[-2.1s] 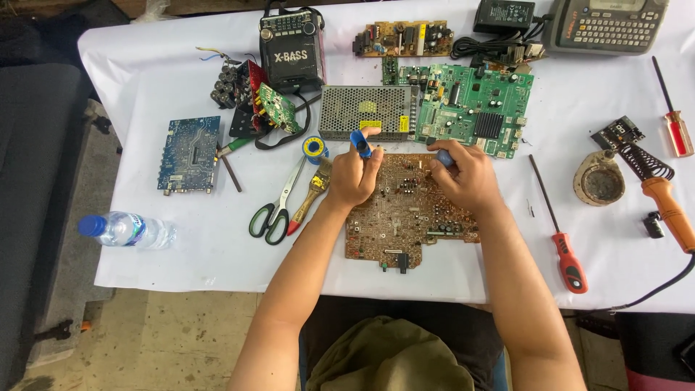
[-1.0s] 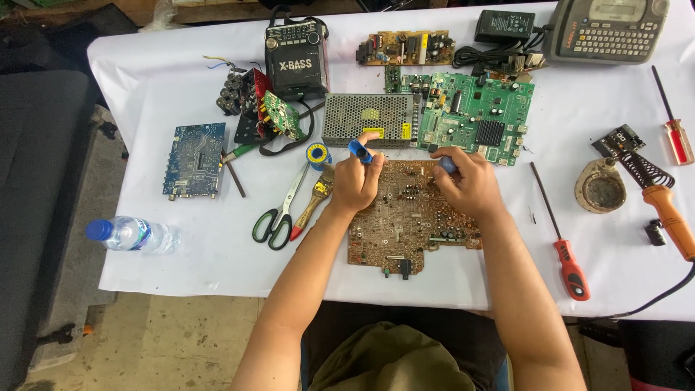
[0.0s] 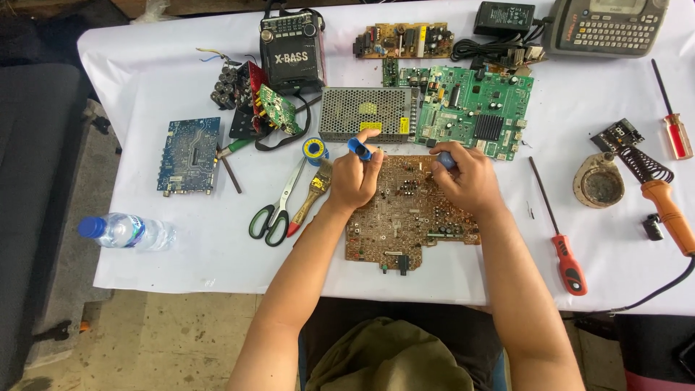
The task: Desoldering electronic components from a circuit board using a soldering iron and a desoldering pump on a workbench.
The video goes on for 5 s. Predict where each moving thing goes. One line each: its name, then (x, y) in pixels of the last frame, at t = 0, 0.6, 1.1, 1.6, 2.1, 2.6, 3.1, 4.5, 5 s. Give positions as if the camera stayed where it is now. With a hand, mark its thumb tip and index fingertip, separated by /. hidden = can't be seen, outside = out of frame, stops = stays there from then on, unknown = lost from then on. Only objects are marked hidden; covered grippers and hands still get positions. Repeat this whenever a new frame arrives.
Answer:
left hand: (379, 154)/(378, 135) (381, 154)/(378, 133) (386, 157)/(384, 139) (385, 157)/(389, 148) (386, 159)/(385, 140) stops
right hand: (434, 164)/(433, 154) (434, 165)/(433, 155) (428, 167)/(433, 155) (435, 165)/(440, 157) (436, 167)/(438, 158) (439, 169)/(440, 161) (437, 175)/(441, 167) stops

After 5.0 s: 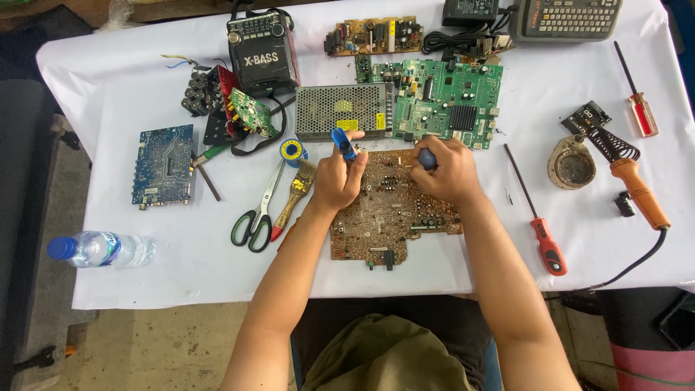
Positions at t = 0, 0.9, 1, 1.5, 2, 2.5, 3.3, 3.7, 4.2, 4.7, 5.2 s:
right hand: (414, 166)/(417, 160) (421, 165)/(421, 160) (419, 169)/(419, 160) (418, 165)/(420, 160) (414, 166)/(420, 167) (418, 160)/(396, 165) (407, 162)/(411, 166) (407, 162)/(412, 168) (416, 161)/(401, 163) (417, 155)/(421, 164) (413, 160)/(421, 170)

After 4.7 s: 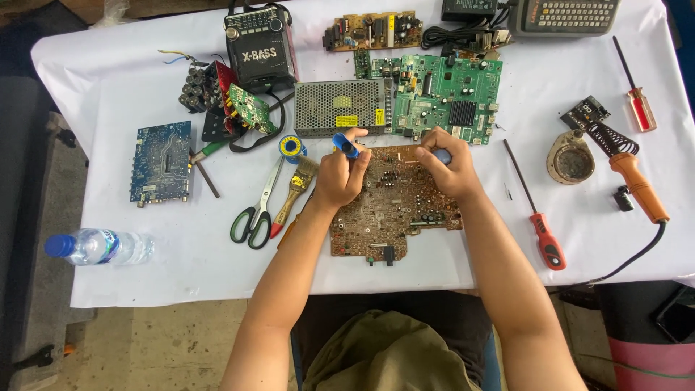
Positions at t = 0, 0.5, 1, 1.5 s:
screwdriver with gray-blue handle: (441, 156) (437, 159) (434, 161) (422, 158)
right hand: (418, 150)/(422, 160) (413, 156)/(421, 166) (410, 155)/(417, 165) (408, 164)/(406, 162)

